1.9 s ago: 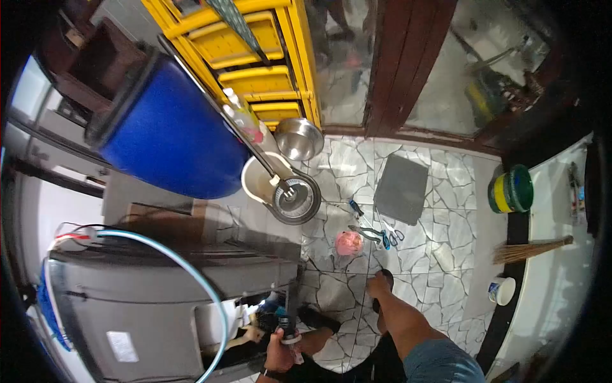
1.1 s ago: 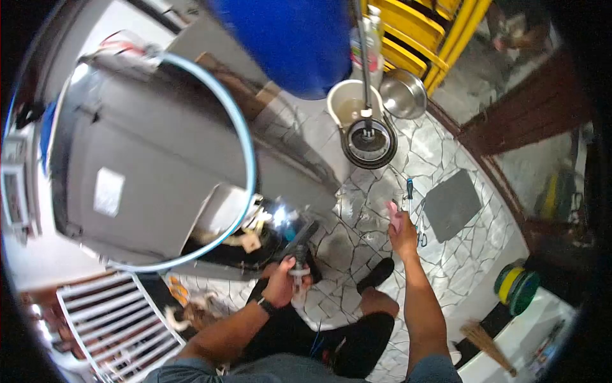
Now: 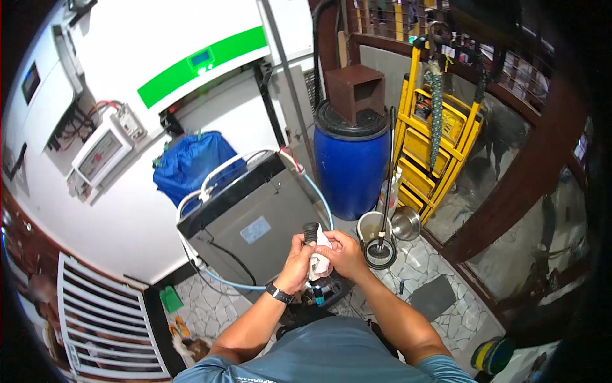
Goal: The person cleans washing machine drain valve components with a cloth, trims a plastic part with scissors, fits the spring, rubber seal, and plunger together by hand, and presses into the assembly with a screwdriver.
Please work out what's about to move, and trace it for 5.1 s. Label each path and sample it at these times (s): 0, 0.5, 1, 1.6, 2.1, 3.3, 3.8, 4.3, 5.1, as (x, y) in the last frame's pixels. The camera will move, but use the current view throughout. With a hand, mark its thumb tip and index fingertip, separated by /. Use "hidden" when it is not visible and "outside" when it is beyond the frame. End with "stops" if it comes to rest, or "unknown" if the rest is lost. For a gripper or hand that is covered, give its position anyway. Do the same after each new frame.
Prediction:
drain valve plunger with black rubber seal: (311, 237) (314, 225) (309, 230) (315, 226) (318, 220) (324, 251) (331, 277) (368, 295) (355, 295)
pink cloth: (320, 257) (332, 218) (319, 235) hidden hidden (349, 242) (383, 317) (377, 322) (384, 317)
left hand: (312, 244)/(313, 238) (308, 220)/(317, 214) (305, 234)/(310, 228) (316, 240)/(313, 222) (316, 232)/(313, 220) (320, 237)/(331, 249) (328, 270)/(333, 273) (367, 293)/(367, 289) (349, 288)/(357, 289)
right hand: (317, 247)/(320, 237) (329, 224)/(335, 212) (320, 242)/(320, 234) (322, 232)/(321, 219) (321, 238)/(323, 231) (353, 241)/(355, 231) (392, 311)/(393, 309) (379, 318)/(381, 315) (399, 292)/(404, 288)

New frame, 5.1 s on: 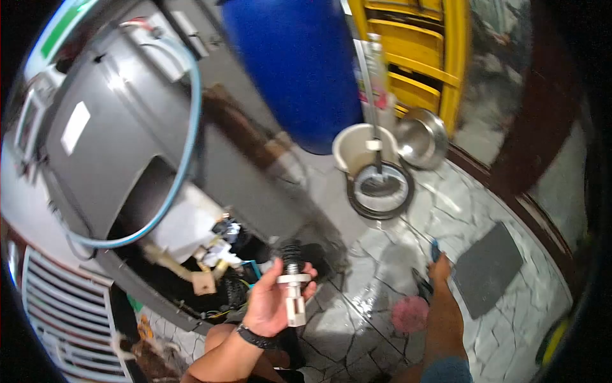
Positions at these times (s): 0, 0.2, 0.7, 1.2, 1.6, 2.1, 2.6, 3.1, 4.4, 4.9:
drain valve plunger with black rubber seal: (294, 280) (284, 275) (286, 280) (284, 282) (284, 280) (271, 277) (267, 274) (274, 278) (273, 278) (261, 260)
blue and black screwdriver: (435, 252) (436, 249) (459, 240) (391, 358) (363, 357) (316, 364) (312, 362) (309, 370) (297, 361) (276, 372)
left hand: (272, 259)/(301, 264) (266, 256)/(277, 242) (265, 251)/(292, 261) (259, 248)/(290, 262) (256, 246)/(282, 240) (238, 243)/(266, 233) (233, 240)/(261, 232) (245, 240)/(265, 240) (239, 243)/(257, 238) (277, 251)/(257, 238)
right hand: (432, 263)/(440, 255) (434, 262)/(443, 252) (449, 254)/(482, 208) (406, 345)/(493, 309) (404, 354)/(455, 321) (350, 364)/(336, 342) (338, 361)/(331, 341) (336, 370)/(330, 349) (303, 370)/(319, 346) (285, 382)/(303, 356)

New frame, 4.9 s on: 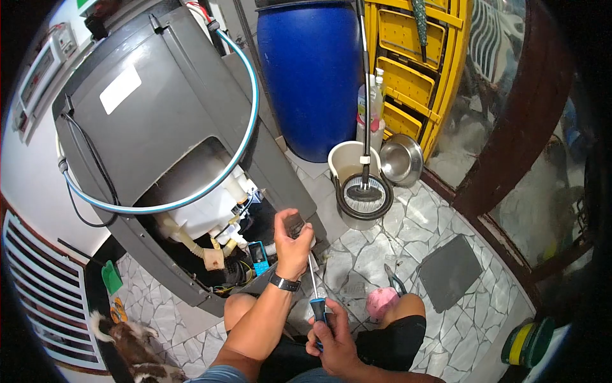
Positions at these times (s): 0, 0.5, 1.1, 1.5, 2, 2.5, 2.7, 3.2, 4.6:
drain valve plunger with black rubber seal: (296, 230) (308, 234) (328, 252) (330, 252) (333, 248) (326, 249) (322, 251) (330, 255) (333, 253)
blue and black screwdriver: (318, 308) (334, 309) (366, 260) (347, 248) (350, 255) (341, 256) (367, 243) (358, 243) (363, 252)
left hand: (309, 224)/(295, 213) (322, 230)/(311, 217) (318, 224)/(327, 215) (335, 251)/(330, 220) (335, 250)/(331, 233) (322, 236)/(326, 232) (320, 233)/(324, 233) (321, 240)/(323, 246) (323, 236)/(327, 244)
right hand: (318, 324)/(327, 303) (333, 324)/(334, 306) (352, 262)/(358, 250) (344, 252)/(349, 241) (340, 261)/(345, 252) (333, 261)/(338, 253) (345, 245)/(346, 234) (335, 269)/(338, 248) (341, 263)/(340, 243)

